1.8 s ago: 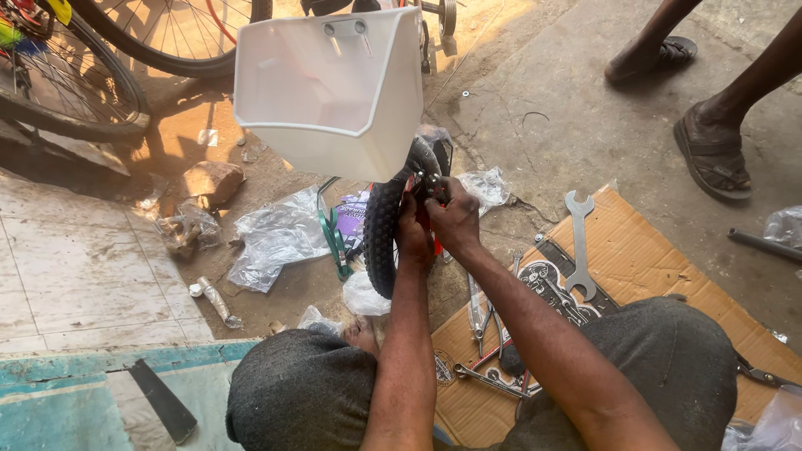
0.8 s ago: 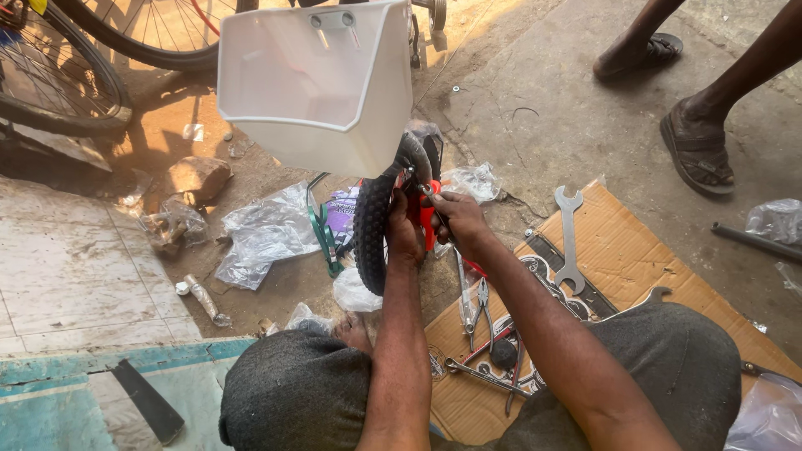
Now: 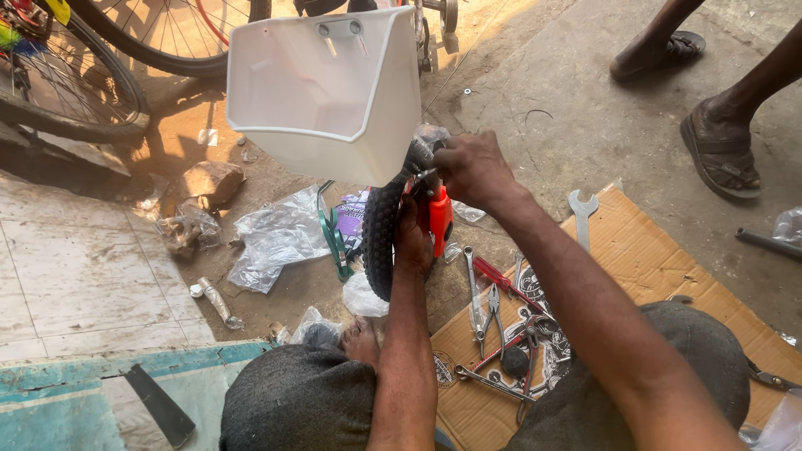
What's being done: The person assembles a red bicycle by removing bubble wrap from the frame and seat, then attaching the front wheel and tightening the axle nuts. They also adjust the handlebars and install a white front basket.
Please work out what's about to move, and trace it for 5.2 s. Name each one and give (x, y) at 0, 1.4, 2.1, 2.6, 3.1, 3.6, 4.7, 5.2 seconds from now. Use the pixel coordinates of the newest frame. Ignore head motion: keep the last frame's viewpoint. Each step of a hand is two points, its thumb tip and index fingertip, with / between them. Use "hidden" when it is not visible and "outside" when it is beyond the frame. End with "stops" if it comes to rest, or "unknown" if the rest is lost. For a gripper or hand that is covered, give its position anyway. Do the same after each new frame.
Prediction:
small silver wrench: (441, 168) (432, 181) (451, 178) (453, 174) (442, 181) (437, 180) (451, 164) (450, 169)
left hand: (402, 186)/(426, 166) (401, 181)/(423, 161) (436, 206)/(432, 175) (419, 185)/(422, 163) (406, 178)/(422, 156) stops
right hand: (433, 173)/(432, 174) (426, 183)/(433, 190) (426, 192)/(430, 174) (424, 188)/(435, 177) (428, 172)/(436, 185) (428, 172)/(432, 176) (447, 169)/(447, 171) (444, 167)/(437, 173)

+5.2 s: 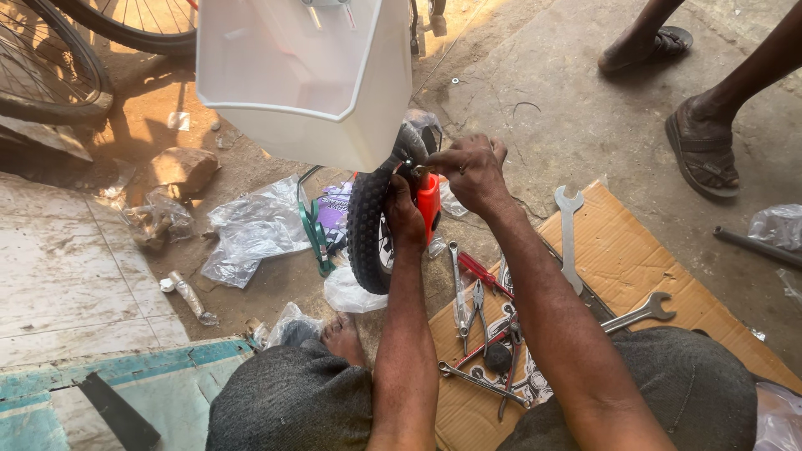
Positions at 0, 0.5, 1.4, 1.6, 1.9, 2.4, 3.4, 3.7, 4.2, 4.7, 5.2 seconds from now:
small silver wrench: (439, 163) (433, 174) (442, 162) (438, 163) (441, 160) (438, 168) (434, 166) (430, 163) (428, 166) (432, 166) (427, 175)
left hand: (391, 169)/(415, 155) (392, 168)/(416, 158) (426, 201)/(420, 167) (428, 202)/(418, 168) (428, 200)/(418, 168) (395, 177)/(411, 157) (392, 159)/(409, 147) stops
right hand: (432, 161)/(424, 166) (433, 170)/(433, 173) (405, 178)/(411, 159) (402, 177)/(418, 161) (404, 178)/(415, 160) (409, 178)/(422, 163) (421, 162)/(427, 163) (418, 164)/(430, 163) (420, 165)/(431, 166) (421, 170)/(436, 169) (417, 173)/(421, 186)

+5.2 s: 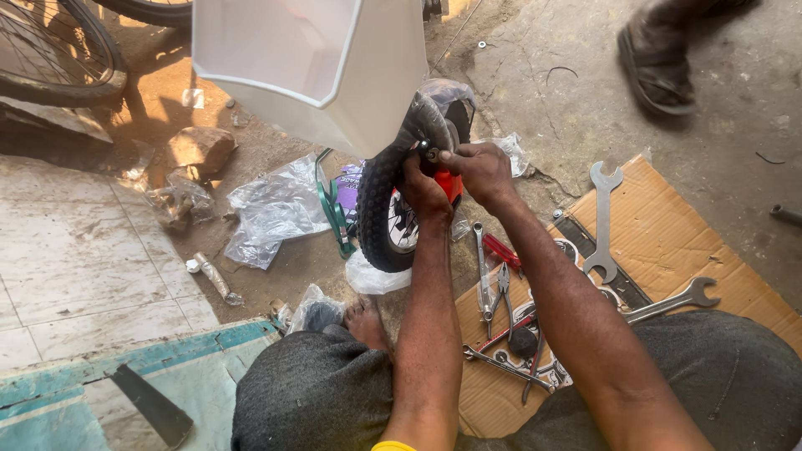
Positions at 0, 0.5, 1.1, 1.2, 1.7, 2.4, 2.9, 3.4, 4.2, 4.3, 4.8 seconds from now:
small silver wrench: (451, 157) (456, 147) (441, 155) (439, 154) (436, 153) (451, 177) (475, 173) (444, 195) (454, 172) (446, 172) (442, 154)
left hand: (409, 142)/(424, 134) (410, 185)/(424, 181) (366, 149)/(381, 132) (367, 145)/(383, 124) (377, 152)/(372, 138) (445, 194)/(406, 178) (451, 194)/(416, 177) (437, 191)/(406, 182) (425, 184)/(406, 175) (419, 177)/(402, 171) (394, 171)/(390, 169)
right hand: (440, 154)/(445, 168) (430, 165)/(456, 153) (416, 171)/(421, 136) (414, 170)/(422, 137) (413, 171)/(424, 140) (430, 193)/(437, 174) (474, 174)/(471, 174) (441, 190)/(440, 191) (441, 163)/(461, 177) (432, 172)/(444, 194) (428, 164)/(440, 172)

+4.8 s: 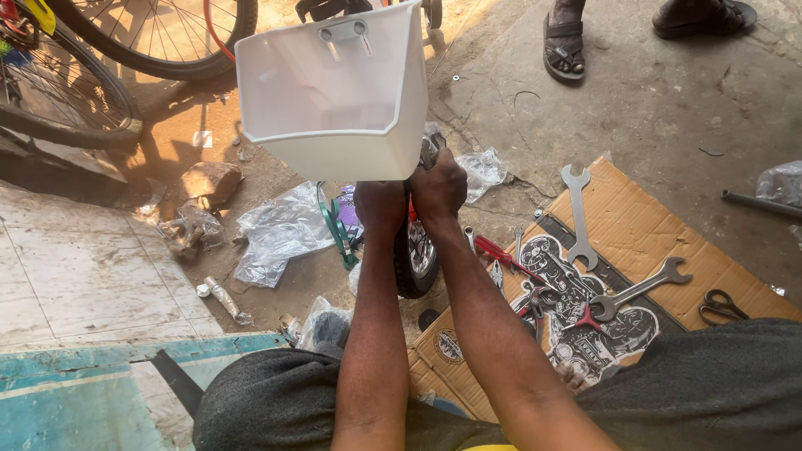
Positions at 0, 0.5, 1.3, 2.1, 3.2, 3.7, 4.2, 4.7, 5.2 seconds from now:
small red bicycle with white basket: (373, 130) (378, 131) (433, 129) (432, 118) (431, 106) (435, 94) (429, 88) stops
small silver wrench: (430, 153) hidden hidden hidden outside outside (522, 191) (351, 154) (384, 155)
red brake cable: hidden hidden (497, 126) hidden outside (472, 45) (373, 143) outside outside
left hand: (392, 170)/(387, 172) (377, 165)/(370, 161) (324, 58)/(354, 63) (378, 20)/(409, 14) outside outside (201, 30)/(206, 41) (292, 97)/(270, 109) (333, 127)/(337, 141)
right hand: (419, 162)/(429, 169) (413, 86)/(404, 100) (491, 136)/(476, 141) (441, 61)/(439, 56) outside outside (391, 68)/(326, 6) (334, 111)/(291, 73) (367, 90)/(328, 20)

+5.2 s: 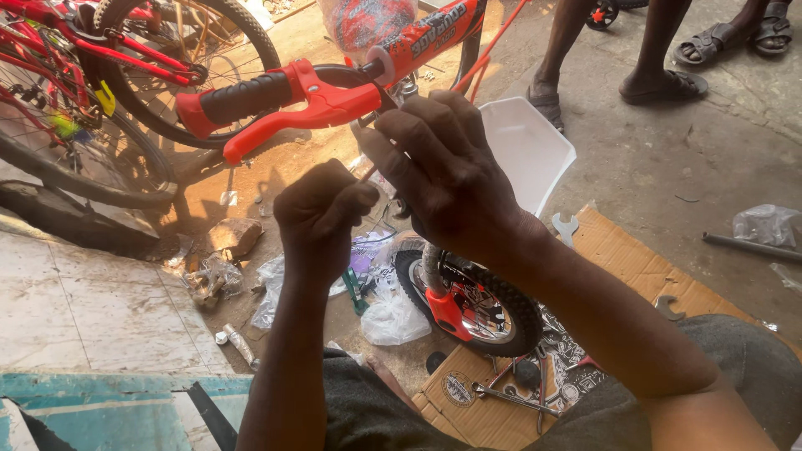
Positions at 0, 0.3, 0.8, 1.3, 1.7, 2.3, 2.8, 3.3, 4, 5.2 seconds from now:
small red bicycle with white basket: (432, 150) (432, 150) (432, 150) (432, 150) (418, 159) (414, 159) (423, 158) (428, 156) (424, 153) (418, 154)
small silver wrench: (401, 208) (409, 227) (424, 259) (397, 191) (385, 171) (400, 157) (427, 113) (448, 88) hidden hidden
red brake cable: (476, 78) (475, 87) (471, 113) (467, 74) (460, 79) (459, 69) (486, 58) (422, 152) (504, 24) (507, 19)
left hand: (363, 190)/(364, 199) (397, 197)/(402, 197) (389, 241)/(366, 247) (307, 157)/(294, 135) (350, 138)/(330, 121) (296, 123)/(309, 100) (296, 130)/(283, 106) (280, 109)/(226, 77) (267, 117)/(209, 82) (289, 110)/(224, 80)
right hand: (389, 166)/(369, 130) (401, 198)/(383, 168) (403, 227)/(392, 217) (363, 156)/(371, 160) (354, 146)/(370, 158) (353, 118)/(367, 132) (378, 112)/(390, 114) (394, 97)/(399, 94) (383, 94)/(376, 51) (387, 105)/(377, 70)

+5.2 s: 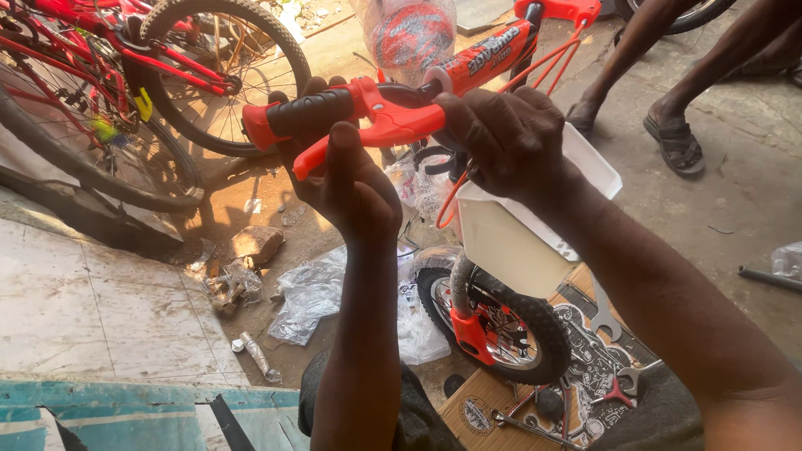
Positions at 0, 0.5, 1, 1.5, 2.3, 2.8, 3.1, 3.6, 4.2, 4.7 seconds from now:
small red bicycle with white basket: (467, 178) (465, 168) (470, 174) (468, 187) (419, 229) (429, 228) (424, 228) (426, 226) (419, 228) (430, 214)
small silver wrench: hidden hidden (618, 197) (656, 199) (474, 307) (487, 267) (484, 265) (485, 289) (514, 290) (539, 290)
red brake cable: (570, 46) (574, 42) (484, 136) stops
left hand: (343, 129)/(279, 97) (317, 120)/(294, 97) (354, 176)/(356, 157) (465, 279)/(447, 273) (418, 262)/(413, 255) (424, 268)/(417, 267) (411, 262)/(403, 260) (277, 144)/(281, 144) (277, 140)/(264, 112) (249, 138)/(213, 117)
right hand: (441, 127)/(440, 94) (443, 118)/(441, 92) (611, 133)/(595, 119) (683, 162)/(679, 156) (466, 309)/(460, 310) (469, 274)/(470, 269) (473, 273)/(471, 254) (479, 283)/(478, 278) (481, 282)/(481, 286) (485, 288)/(484, 288)

